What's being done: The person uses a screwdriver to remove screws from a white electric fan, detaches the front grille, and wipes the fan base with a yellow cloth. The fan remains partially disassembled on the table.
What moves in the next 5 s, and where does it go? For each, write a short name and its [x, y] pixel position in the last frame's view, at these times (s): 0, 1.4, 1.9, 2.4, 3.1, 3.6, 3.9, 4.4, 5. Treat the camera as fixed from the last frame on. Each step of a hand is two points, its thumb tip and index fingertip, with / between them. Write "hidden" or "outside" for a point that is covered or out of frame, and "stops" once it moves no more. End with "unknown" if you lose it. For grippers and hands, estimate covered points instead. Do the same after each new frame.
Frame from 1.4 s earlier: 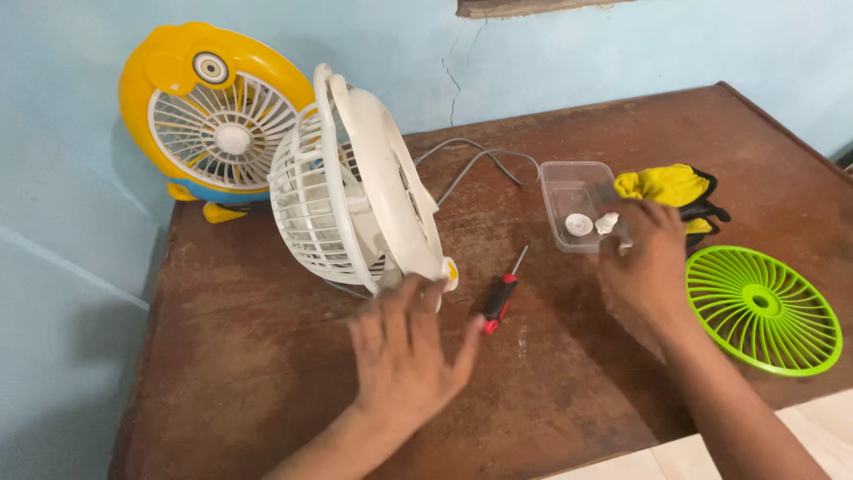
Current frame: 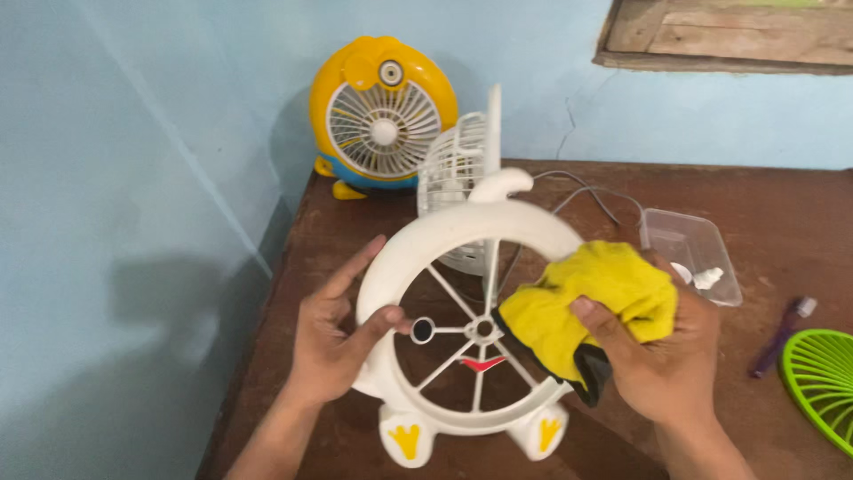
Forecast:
white fan front grille with cartoon face: [477, 328] [460, 389] [462, 387] [462, 387] [424, 370] [357, 245] [371, 238] [426, 293] [434, 291]
yellow and grey cloth: [586, 307] [433, 283] [463, 285] [475, 284] [490, 275] [403, 224] [411, 202] [460, 211] [472, 223]
left hand: [396, 312]/[379, 248] [420, 337]/[417, 296] [421, 338]/[430, 278] [414, 343]/[435, 282] [388, 317]/[399, 260] [362, 256]/[340, 184] [366, 219]/[358, 128] [406, 264]/[422, 196] [435, 286]/[438, 207]
right hand: [584, 298]/[591, 267] [441, 349]/[413, 305] [452, 329]/[424, 311] [456, 335]/[436, 323] [502, 278]/[496, 266] [417, 222]/[422, 205] [428, 197]/[428, 178] [419, 248]/[407, 232] [463, 236]/[451, 207]

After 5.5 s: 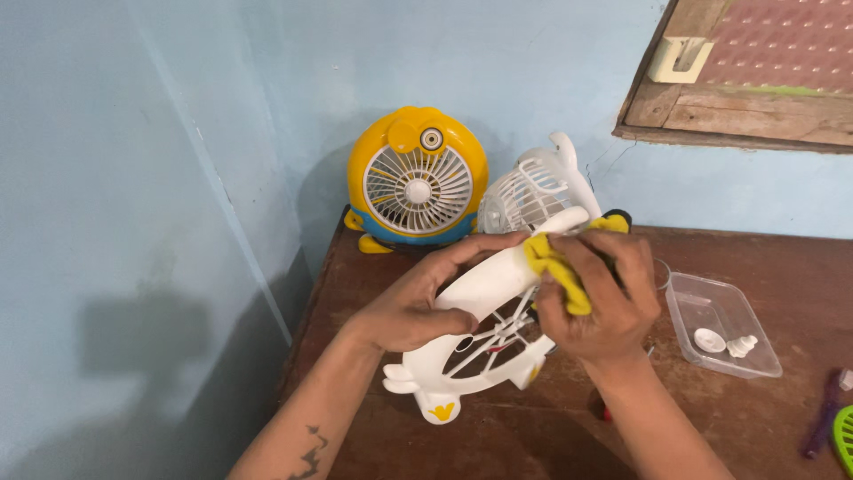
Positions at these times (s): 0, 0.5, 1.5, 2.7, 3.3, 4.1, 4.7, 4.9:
white fan front grille with cartoon face: [486, 323] [490, 319] [485, 313] [501, 307] [479, 316] [477, 310] [486, 326] [489, 329]
yellow and grey cloth: [565, 267] [573, 263] [561, 251] [562, 264] [563, 260] [545, 270] [556, 300] [574, 320]
left hand: [469, 330]/[521, 241] [474, 323]/[532, 239] [460, 264]/[521, 239] [517, 289]/[524, 234] [497, 290]/[509, 234] [467, 305]/[489, 230] [467, 316]/[497, 233] [467, 321]/[509, 251]
right hand: [549, 270]/[549, 239] [550, 264]/[552, 247] [551, 256]/[546, 236] [561, 254]/[563, 233] [517, 277]/[506, 264] [546, 262]/[541, 251] [550, 302]/[546, 269] [578, 310]/[585, 268]

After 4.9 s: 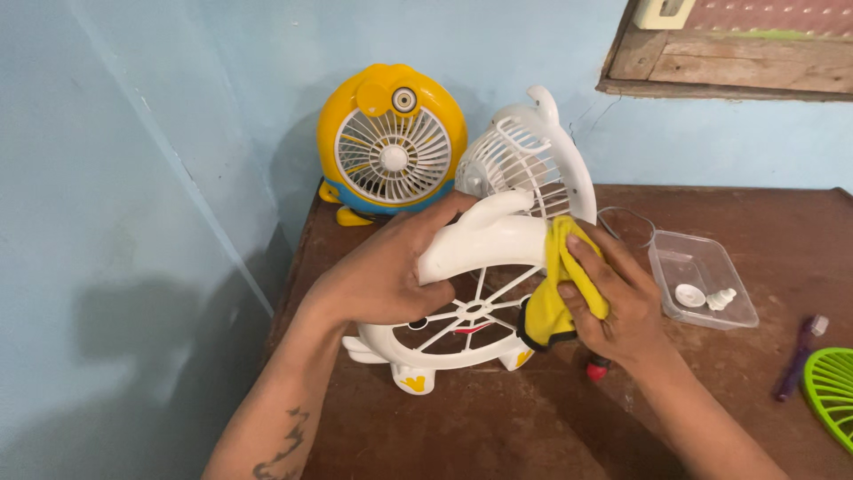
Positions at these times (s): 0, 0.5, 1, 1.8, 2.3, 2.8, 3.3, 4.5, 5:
white fan front grille with cartoon face: [469, 296] [487, 304] [487, 302] [492, 288] [505, 285] [505, 288] [500, 275] [506, 281] [501, 283]
yellow and grey cloth: [557, 283] [550, 284] [550, 268] [547, 275] [551, 278] [567, 281] [570, 275] [586, 264] [578, 269]
left hand: [446, 289]/[488, 214] [482, 284]/[546, 197] [480, 257]/[539, 177] [470, 253]/[527, 181] [514, 282]/[552, 214] [521, 278]/[553, 222] [503, 254]/[537, 203] [510, 249]/[538, 166] [521, 265]/[545, 185]
right hand: [561, 273]/[568, 228] [544, 219]/[550, 230] [551, 228]/[557, 208] [555, 263]/[558, 240] [562, 274]/[568, 255] [579, 268]/[591, 255] [584, 262]/[595, 248] [605, 248]/[617, 232] [606, 246]/[614, 222]

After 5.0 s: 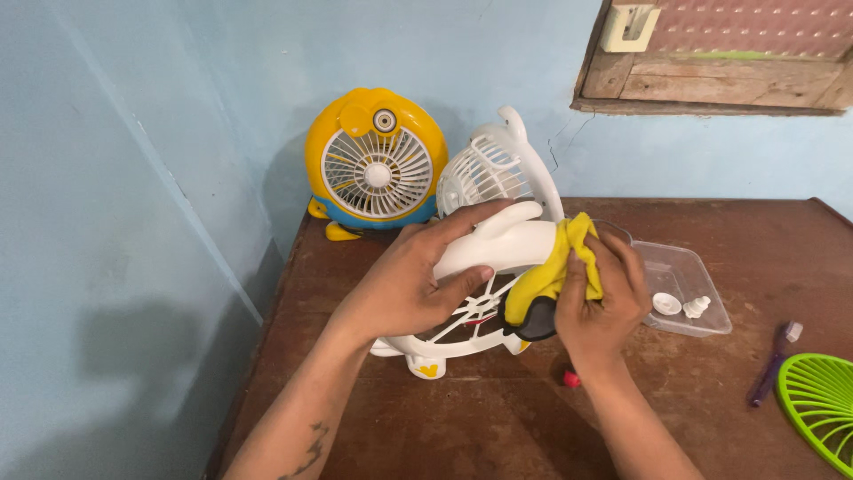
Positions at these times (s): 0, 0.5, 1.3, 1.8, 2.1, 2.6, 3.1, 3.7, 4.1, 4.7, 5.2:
white fan front grille with cartoon face: [473, 291] [479, 289] [481, 288] [494, 296] [477, 288] [448, 286] [445, 286] [442, 283] [437, 269] [428, 353] [434, 371]
yellow and grey cloth: [553, 276] [545, 283] [560, 281] [560, 296] [560, 291] [526, 311] [514, 321] [522, 308] [546, 302] [588, 300] [557, 311]
left hand: [492, 273]/[511, 197] [500, 284]/[529, 210] [483, 272]/[495, 199] [509, 305]/[541, 239] [480, 286]/[506, 223] [508, 289]/[519, 238] [485, 300]/[510, 248] [493, 297]/[512, 240] [481, 275]/[499, 219] [450, 284]/[460, 253] [503, 349]/[554, 277]
right hand: [579, 253]/[585, 231] [568, 267]/[578, 244] [588, 253]/[592, 241] [584, 279]/[594, 264] [598, 256]/[591, 246] [548, 272]/[557, 262] [522, 294]/[506, 279] [533, 277]/[515, 263] [571, 271]/[572, 261] [625, 236]/[609, 232] [600, 248]/[572, 247]

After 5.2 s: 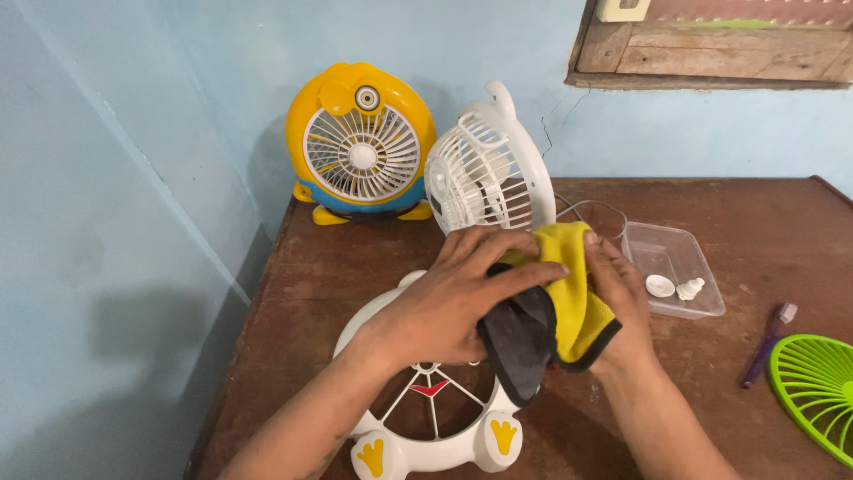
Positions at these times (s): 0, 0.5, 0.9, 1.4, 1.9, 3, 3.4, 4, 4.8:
white fan front grille with cartoon face: [426, 367] [426, 367] [426, 367] [426, 367] [426, 367] [426, 367] [426, 367] [427, 375] [443, 393]
yellow and grey cloth: [549, 307] [491, 301] [491, 300] [469, 296] [490, 314] [505, 294] [503, 281] [550, 295] [481, 320]
left hand: [495, 346]/[545, 273] [501, 275]/[512, 259] [467, 238]/[494, 245] [472, 266]/[486, 243] [462, 234]/[395, 177] [495, 296]/[479, 255] [476, 281]/[467, 243] [454, 321]/[448, 302] [428, 334]/[435, 298]
right hand: [593, 242]/[564, 241] [505, 302]/[509, 272] [511, 293]/[531, 261] [562, 260]/[537, 241] [524, 284]/[509, 270] [517, 282]/[514, 259] [517, 280]/[512, 263] [551, 273]/[557, 247] [487, 342]/[465, 305]

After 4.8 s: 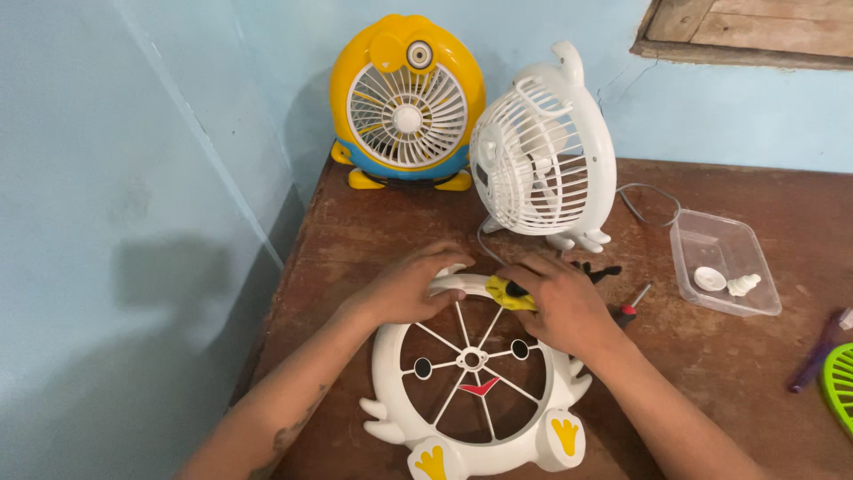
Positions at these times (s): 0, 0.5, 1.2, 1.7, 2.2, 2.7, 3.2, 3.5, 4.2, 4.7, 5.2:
white fan front grille with cartoon face: [472, 360] [467, 363] [465, 353] [467, 350] [468, 347] [465, 342] [465, 338] [469, 340] [473, 340] [474, 335] [473, 330]
yellow and grey cloth: [517, 291] [513, 298] [527, 307] [537, 277] [533, 273] [582, 308] [549, 305] [525, 278] [522, 288] [552, 330] [561, 353]
left hand: [459, 300]/[469, 264] [447, 298]/[469, 276] [452, 288]/[474, 268] [442, 287]/[472, 270] [436, 288]/[469, 274] [440, 284]/[476, 259] [477, 323]/[474, 253] [476, 325]/[471, 255] [481, 326]/[493, 258] [495, 334]/[497, 264] [491, 331]/[509, 276]
right hand: [520, 314]/[502, 273] [531, 315]/[503, 295] [531, 324]/[513, 303] [484, 303]/[474, 285] [481, 296]/[473, 280] [522, 310]/[517, 298] [527, 311]/[515, 291] [484, 284]/[481, 275] [526, 297]/[500, 276] [554, 352]/[538, 334] [550, 380]/[538, 353]

